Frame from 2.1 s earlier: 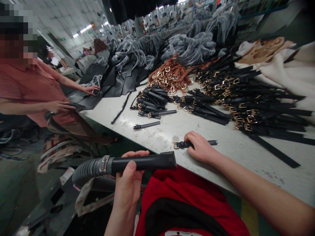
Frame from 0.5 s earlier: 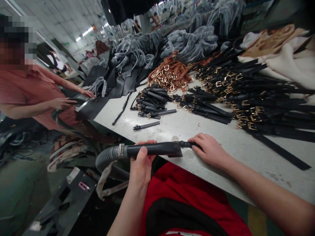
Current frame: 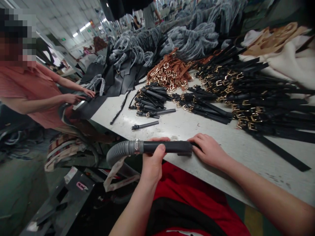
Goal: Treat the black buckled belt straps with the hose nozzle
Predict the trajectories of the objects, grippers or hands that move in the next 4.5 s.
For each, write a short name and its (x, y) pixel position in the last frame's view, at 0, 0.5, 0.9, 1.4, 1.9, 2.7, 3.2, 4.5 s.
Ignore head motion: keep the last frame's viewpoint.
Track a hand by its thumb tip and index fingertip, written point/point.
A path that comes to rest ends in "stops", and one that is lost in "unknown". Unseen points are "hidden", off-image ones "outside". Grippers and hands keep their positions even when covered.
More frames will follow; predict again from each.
black hose nozzle with grey ribbed hose: (161, 147) (153, 146) (130, 169) (161, 157) (155, 156) (116, 167) (102, 172) (149, 150)
black buckled belt strap: (193, 144) (194, 145) (194, 155) (198, 153) (196, 154) (198, 127) hidden hidden
black buckled belt strap: (145, 125) (145, 125) (145, 125) (145, 125) (145, 125) (145, 125) (145, 127) (186, 146)
left hand: (161, 145)/(156, 142) (153, 143)/(150, 140) (123, 167)/(123, 161) (161, 154)/(157, 150) (159, 153)/(154, 149) (111, 163)/(113, 159) (96, 168)/(100, 165) (145, 148)/(143, 145)
right hand: (192, 145)/(188, 143) (192, 146)/(188, 142) (193, 155)/(192, 151) (198, 154)/(194, 154) (200, 153)/(193, 150) (200, 129)/(198, 126) (153, 128)/(148, 124) (183, 149)/(180, 146)

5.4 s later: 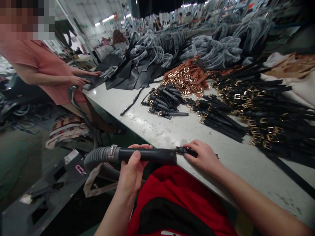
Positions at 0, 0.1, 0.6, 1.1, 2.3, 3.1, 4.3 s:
black hose nozzle with grey ribbed hose: (143, 155) (143, 154) (147, 153) (146, 154) (154, 151) (182, 147) (166, 143)
black buckled belt strap: (193, 153) (193, 152) (194, 153) (195, 154) (199, 154) (200, 152) (200, 155)
left hand: (139, 151)/(138, 147) (140, 150)/(140, 146) (143, 150)/(142, 146) (141, 151)/(140, 146) (155, 148)/(152, 143) (185, 144)/(175, 139) (157, 138)/(156, 137)
right hand: (187, 152)/(183, 148) (186, 152)/(183, 148) (185, 153)/(184, 150) (189, 154)/(183, 149) (195, 154)/(192, 151) (197, 152)/(194, 151) (193, 154)/(190, 152)

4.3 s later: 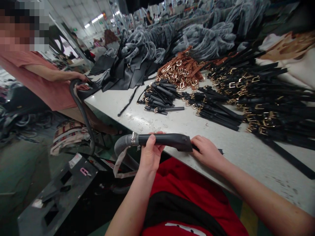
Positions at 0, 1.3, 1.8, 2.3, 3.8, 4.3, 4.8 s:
black hose nozzle with grey ribbed hose: (160, 140) (166, 145) (177, 140) (171, 137) (151, 149) (169, 137) (178, 136)
black buckled belt strap: (196, 148) (203, 148) (205, 147) (203, 145) (198, 147) (201, 146) (204, 145)
left hand: (150, 135)/(150, 135) (166, 142)/(161, 139) (178, 139)/(170, 135) (176, 135)/(170, 133) (146, 145)/(145, 141) (171, 133)/(164, 132) (180, 133)/(172, 131)
right hand: (189, 147)/(187, 146) (200, 149)/(195, 146) (201, 148)/(197, 144) (201, 148)/(196, 140) (193, 149)/(192, 148) (200, 148)/(197, 147) (200, 147)/(196, 140)

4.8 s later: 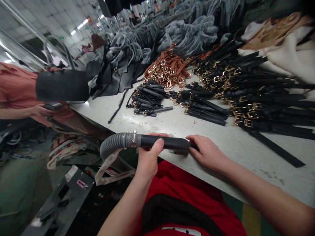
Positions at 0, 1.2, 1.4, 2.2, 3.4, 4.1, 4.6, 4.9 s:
black hose nozzle with grey ribbed hose: (160, 142) (128, 166) (129, 166) (146, 167) (110, 169) (109, 158) (104, 166) (113, 165)
black buckled belt strap: (193, 144) (194, 156) (194, 157) (193, 153) (197, 138) hidden hidden hidden
black buckled belt strap: (158, 110) (158, 110) (158, 110) (158, 110) (158, 110) (156, 112) (182, 137) (183, 141)
left hand: (160, 140)/(154, 137) (121, 164)/(122, 157) (122, 164)/(124, 158) (148, 164)/(145, 158) (106, 163)/(109, 160) (102, 155)/(107, 153) (98, 163)/(103, 159) (105, 163)/(110, 158)
right hand: (190, 147)/(185, 140) (189, 158)/(189, 158) (190, 158)/(189, 158) (194, 155)/(188, 152) (198, 142)/(201, 144) (166, 111)/(164, 109) (183, 138)/(182, 137) (177, 143)/(175, 139)

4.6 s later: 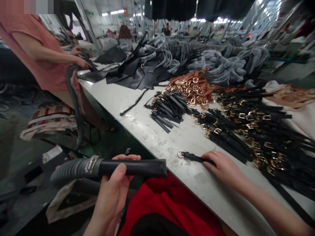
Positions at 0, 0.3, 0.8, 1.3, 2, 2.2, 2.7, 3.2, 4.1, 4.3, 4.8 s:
black hose nozzle with grey ribbed hose: (128, 168) (144, 171) (180, 156) (202, 153) (183, 160) (179, 161) (166, 182) (171, 178) (183, 163) (175, 171) (185, 175)
black buckled belt strap: (199, 159) (202, 164) (211, 168) (215, 168) (213, 168) (212, 170) (247, 187) (237, 184) (229, 174) stops
left hand: (125, 162)/(125, 158) (140, 166)/(139, 160) (185, 155)/(176, 148) (207, 151)/(196, 146) (184, 157)/(175, 152) (178, 156)/(171, 152) (158, 176)/(154, 167) (171, 175)/(163, 165) (190, 160)/(180, 153) (177, 168)/(169, 160) (190, 173)/(180, 163)
right hand: (202, 160)/(200, 159) (196, 164)/(193, 159) (208, 166)/(202, 163) (212, 167)/(206, 156) (210, 167)/(203, 165) (211, 166)/(204, 164) unknown

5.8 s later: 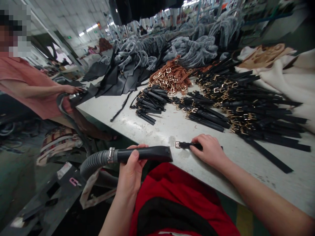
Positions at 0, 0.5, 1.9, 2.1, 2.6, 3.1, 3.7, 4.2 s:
black hose nozzle with grey ribbed hose: (140, 154) (157, 148) (147, 157) (145, 158) (149, 159) (161, 143) (148, 148) (160, 148)
black buckled belt strap: (197, 146) (198, 149) (200, 149) (199, 150) (200, 150) (200, 149) (202, 153) (204, 156)
left hand: (136, 150)/(135, 147) (158, 143)/(154, 141) (144, 154)/(142, 150) (142, 155)/(141, 150) (144, 156)/(143, 151) (165, 139)/(160, 137) (144, 143)/(142, 142) (160, 143)/(156, 141)
right hand: (192, 145)/(193, 145) (198, 151)/(194, 149) (192, 150)/(189, 147) (193, 151)/(189, 148) (195, 151)/(189, 147) (197, 150)/(190, 143) (194, 153)/(194, 151) (197, 157)/(196, 156)

